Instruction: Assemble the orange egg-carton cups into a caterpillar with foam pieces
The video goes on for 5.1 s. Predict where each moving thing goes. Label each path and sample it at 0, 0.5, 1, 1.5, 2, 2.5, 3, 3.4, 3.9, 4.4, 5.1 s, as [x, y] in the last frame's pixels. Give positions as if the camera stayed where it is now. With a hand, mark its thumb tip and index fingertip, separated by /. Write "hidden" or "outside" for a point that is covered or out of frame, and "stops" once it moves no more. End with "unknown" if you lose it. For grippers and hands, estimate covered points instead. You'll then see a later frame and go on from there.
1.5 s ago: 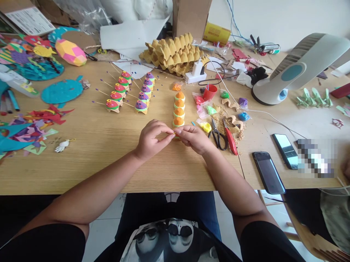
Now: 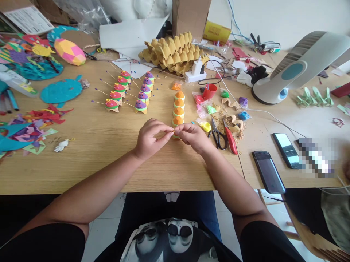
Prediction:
right hand: [174, 130]/[175, 133] [173, 132]/[174, 134] [173, 131]/[175, 133] [174, 131]/[175, 133] [172, 131]/[174, 134] [172, 131]/[174, 134] [171, 131]/[175, 135] [171, 131]/[175, 135] [181, 124]/[180, 128] [182, 123]/[185, 129] [184, 123]/[182, 125]

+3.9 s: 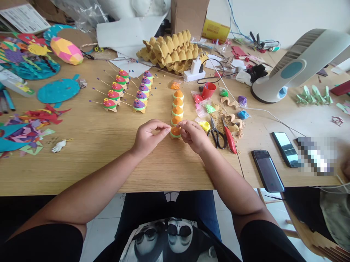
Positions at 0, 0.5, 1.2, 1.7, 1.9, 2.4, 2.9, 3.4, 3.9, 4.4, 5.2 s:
left hand: [170, 129]/[170, 129] [168, 127]/[170, 127] [170, 128]/[172, 128] [168, 127]/[171, 126] [167, 127]/[172, 126] [169, 127]/[173, 129] [170, 128]/[174, 131] [170, 129]/[174, 131] [170, 128]/[174, 126] [172, 131]/[176, 126] [172, 132]/[177, 128]
right hand: [179, 124]/[179, 127] [180, 122]/[183, 129] [183, 122]/[180, 125] [177, 125]/[178, 130] [175, 129]/[177, 129] [176, 130]/[178, 130] [176, 132]/[178, 132] [177, 133]/[177, 132] stops

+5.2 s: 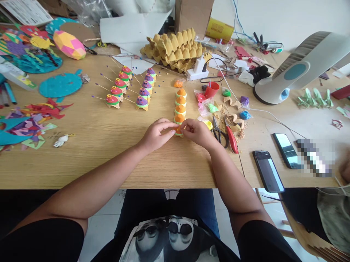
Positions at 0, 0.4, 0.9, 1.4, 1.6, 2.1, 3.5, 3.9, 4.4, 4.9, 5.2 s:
right hand: [182, 131]/[182, 132] [185, 127]/[185, 128] [186, 122]/[187, 128] [179, 125]/[181, 134] [176, 128]/[178, 138] [178, 126]/[177, 135] [184, 119]/[181, 127] [180, 123]/[179, 130] [175, 130]/[175, 135] [177, 127]/[178, 130] [177, 127]/[179, 131]

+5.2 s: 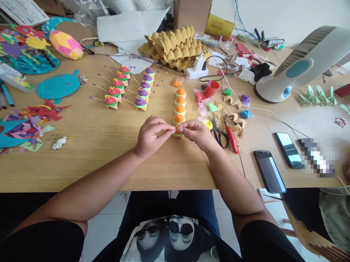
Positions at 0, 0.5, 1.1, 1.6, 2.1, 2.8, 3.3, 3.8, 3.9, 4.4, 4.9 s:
left hand: [174, 129]/[174, 129] [174, 130]/[176, 129] [175, 131]/[176, 128] [175, 129]/[175, 131] [176, 131]/[176, 132] [174, 136]/[171, 136] stops

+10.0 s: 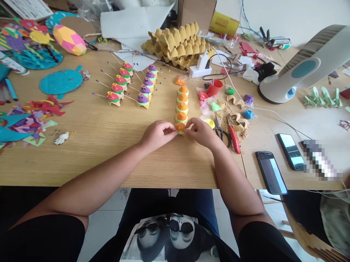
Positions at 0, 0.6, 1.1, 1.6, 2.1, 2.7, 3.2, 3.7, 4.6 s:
small yellow foam clay piece: [180, 132] hidden hidden hidden [184, 129] [179, 130] [180, 130] [182, 124] [181, 125]
left hand: [177, 133]/[174, 134] [176, 133]/[174, 126] [178, 134]/[177, 125] [175, 129]/[176, 123] [178, 129]/[179, 120] [178, 131]/[176, 130] [177, 130]/[178, 130] [175, 125]/[175, 125] [175, 126]/[175, 120]
right hand: [185, 131]/[188, 130] [183, 135]/[186, 123] [181, 136]/[182, 125] [207, 105]/[195, 112] [210, 106]/[183, 104] [181, 131]/[175, 130] [179, 132]/[178, 135] [194, 121]/[191, 116] [183, 123]/[183, 131]

